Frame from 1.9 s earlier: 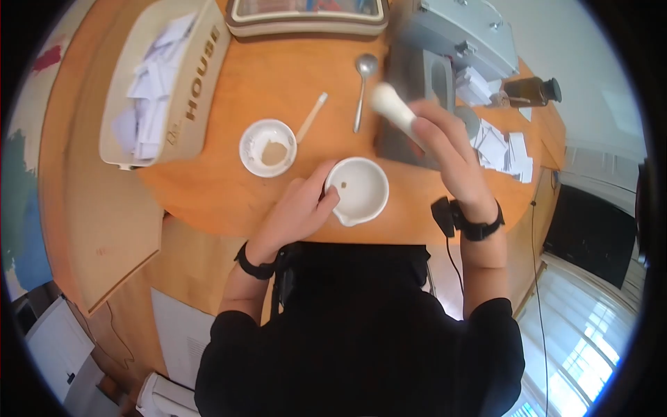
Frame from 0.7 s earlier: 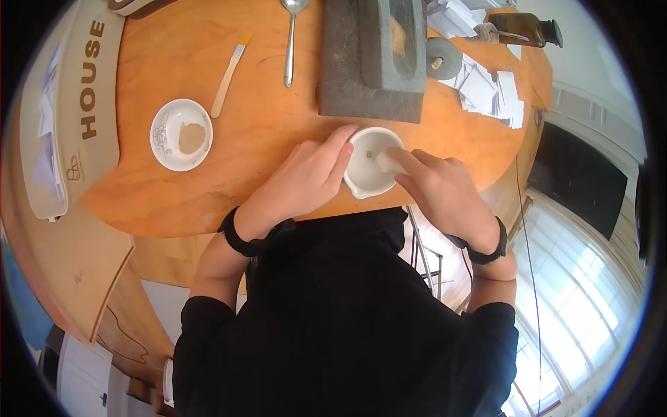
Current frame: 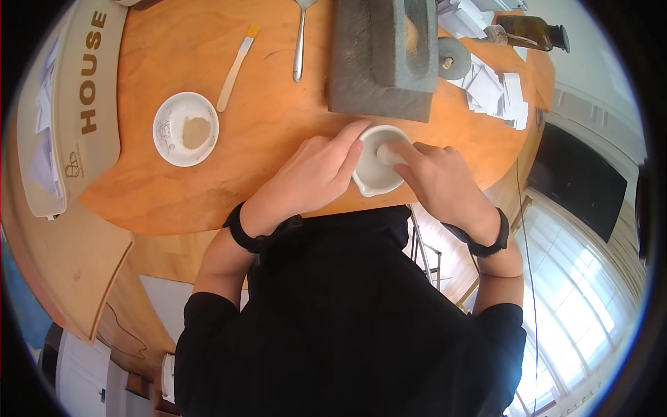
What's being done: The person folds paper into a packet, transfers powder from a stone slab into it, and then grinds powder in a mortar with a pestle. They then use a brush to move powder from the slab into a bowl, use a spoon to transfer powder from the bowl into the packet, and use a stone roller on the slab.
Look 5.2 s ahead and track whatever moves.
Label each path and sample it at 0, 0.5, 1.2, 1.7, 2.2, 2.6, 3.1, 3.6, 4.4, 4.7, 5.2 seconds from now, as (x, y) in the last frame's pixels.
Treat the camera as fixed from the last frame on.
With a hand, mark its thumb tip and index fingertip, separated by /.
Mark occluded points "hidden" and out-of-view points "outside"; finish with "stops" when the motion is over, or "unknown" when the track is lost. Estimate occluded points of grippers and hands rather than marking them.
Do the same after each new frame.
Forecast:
white ceramic pestle: (394, 155) (391, 155) (385, 157) (394, 161) (388, 155) (384, 153) (408, 157) (391, 152) (378, 158) (391, 159) (392, 161)
right hand: (404, 169)/(403, 153) (402, 164)/(403, 150) (403, 172)/(403, 160) (403, 171)/(402, 154) (396, 167)/(392, 149) (402, 170)/(395, 147) (409, 168)/(404, 149) (404, 162)/(396, 144) (387, 172)/(378, 151) (400, 170)/(392, 150) (401, 170)/(403, 160)

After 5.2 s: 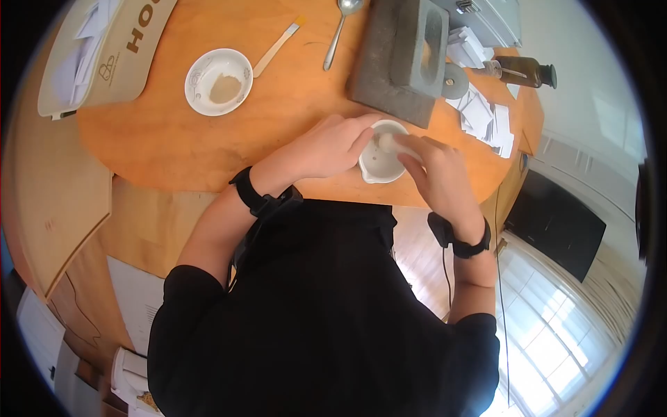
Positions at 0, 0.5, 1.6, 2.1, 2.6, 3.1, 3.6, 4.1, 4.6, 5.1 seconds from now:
white ceramic pestle: (398, 146) (396, 158) (407, 162) (398, 135) (387, 138) (399, 139) (404, 148) (393, 144) (401, 131) (398, 138)
right hand: (406, 154)/(407, 147) (402, 166)/(399, 153) (395, 162)/(401, 161) (410, 165)/(408, 176) (386, 180)/(401, 183) (407, 181)/(420, 185) (410, 190)/(422, 193) (392, 186)/(406, 191) (420, 153)/(420, 170) (414, 172)/(417, 183)

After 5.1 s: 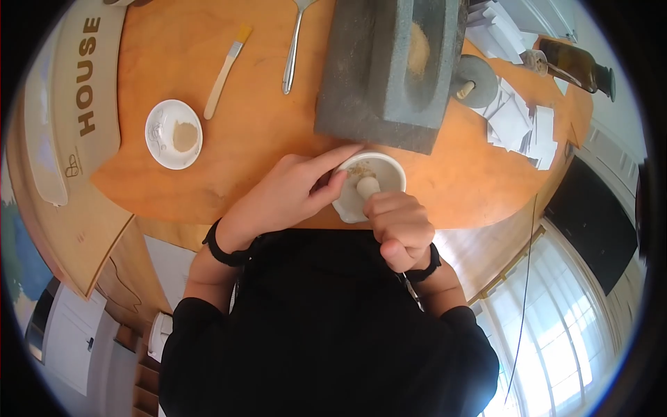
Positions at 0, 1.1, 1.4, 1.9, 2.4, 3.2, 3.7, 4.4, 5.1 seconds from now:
white ceramic pestle: (370, 191) (359, 184) (361, 177) (376, 181) (365, 193) (380, 193) (359, 204) (393, 192) (383, 190)
white ceramic mortar: (369, 187) (369, 188) (369, 187) (368, 187) (368, 189) (369, 191) (368, 192) (378, 191) (384, 186)
left hand: (345, 175)/(364, 143) (339, 177)/(333, 166) (342, 176)/(324, 174) (342, 177)/(320, 182) (342, 177)/(321, 184) (343, 182)/(324, 183) (345, 182)/(322, 181) (351, 188)/(334, 183) (353, 183)/(334, 177)
right hand: (372, 252)/(392, 245) (354, 263)/(376, 243) (351, 250)/(389, 232) (361, 227)/(398, 234) (350, 237)/(387, 240) (360, 235)/(399, 238) (350, 248)/(388, 246) (369, 235)/(407, 236) (357, 247)/(393, 239)

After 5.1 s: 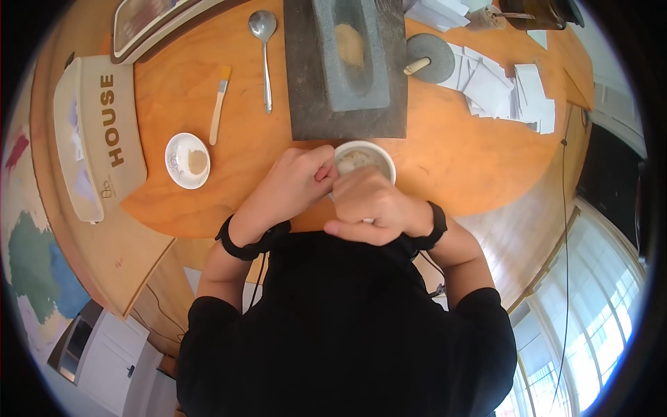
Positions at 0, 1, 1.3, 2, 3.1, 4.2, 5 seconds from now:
white ceramic pestle: (350, 172) (355, 187) (355, 184) (350, 155) (363, 159) (355, 197) (323, 215)
white ceramic mortar: (363, 173) (353, 180) (352, 178) (355, 172) (354, 175) (349, 178) (349, 178)
small wooden-handled brush: (220, 105) (220, 105) (220, 105) (220, 105) (220, 105) (220, 105) (217, 121)
left hand: (334, 175)/(314, 172) (326, 173)/(307, 171) (324, 174)/(307, 170) (328, 172)/(307, 169) (327, 176)/(309, 171) (338, 194)/(341, 223) (319, 228)/(328, 229)
right hand: (332, 226)/(372, 217) (344, 234)/(378, 226) (346, 235)/(383, 228) (327, 209)/(366, 210) (344, 204)/(383, 208) (307, 276)/(327, 268) (226, 118)/(214, 118)

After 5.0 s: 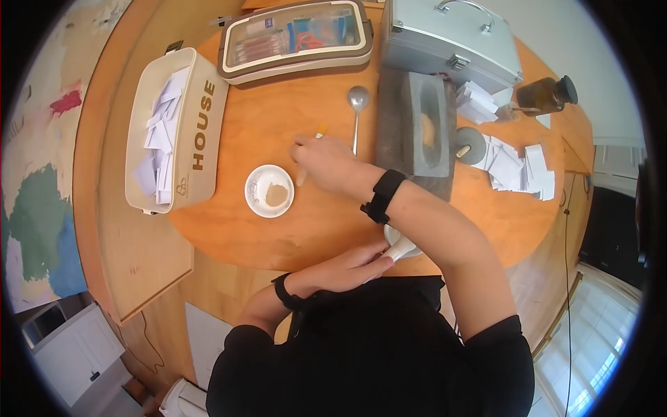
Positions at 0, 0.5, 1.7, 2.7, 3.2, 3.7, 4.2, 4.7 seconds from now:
white ceramic pestle: (396, 251) (395, 245) (399, 230) (404, 233) (400, 233) (399, 230) stops
small wooden-handled brush: (305, 165) (400, 171) (454, 219) (450, 224) (451, 224) (455, 219) (458, 218) (460, 220)
left hand: (394, 260)/(396, 264) (386, 255)/(388, 255) (383, 243)/(384, 224) (386, 244)/(392, 227) (378, 242)/(390, 222) (379, 240)/(389, 218) stops
right hand: (318, 164)/(307, 162) (392, 175)/(393, 162) (463, 214)/(460, 212) (464, 220)/(461, 215) (462, 218)/(461, 216) (464, 216)/(463, 214) (467, 214)/(468, 213) (470, 215)/(472, 213)

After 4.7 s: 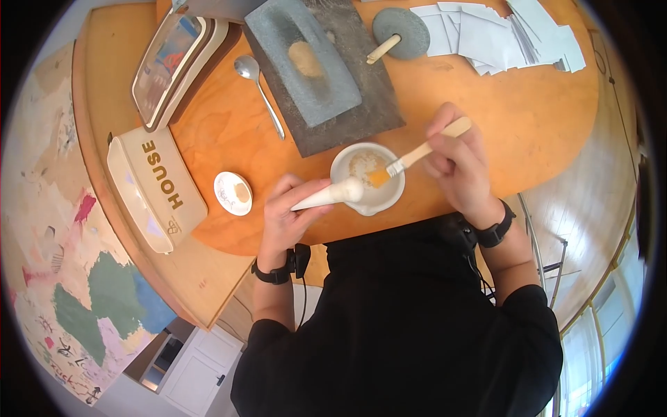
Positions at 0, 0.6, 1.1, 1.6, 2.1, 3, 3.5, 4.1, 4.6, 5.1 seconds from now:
white ceramic pestle: (329, 195) (258, 183) (219, 105) (228, 102) (214, 113) stops
white ceramic mortar: (368, 178) (368, 178) (368, 178) (368, 178) (368, 178) (302, 131) (265, 59) (270, 39) (270, 37) (265, 32)
small wooden-handled brush: (420, 152) (440, 144) (440, 146) (441, 145) (435, 144) (375, 105) (316, 5) (293, 44) (271, 40) (294, 25)
left hand: (332, 206)/(324, 180) (269, 190)/(258, 172) (231, 114)/(222, 108) (247, 110)/(234, 108) (248, 156)/(241, 146) (264, 170)/(238, 115) (237, 91)/(255, 67) (236, 69)/(250, 47) (236, 66)/(249, 34) (242, 66)/(238, 36)
right hand: (432, 139)/(432, 136) (455, 130)/(460, 129) (457, 133)/(460, 131) (458, 133)/(461, 131) (452, 134)/(445, 134) (332, 115)/(326, 92) (286, 6)/(286, 0) (289, 43)/(279, 39) (272, 31)/(262, 34) (293, 41)/(290, 32)

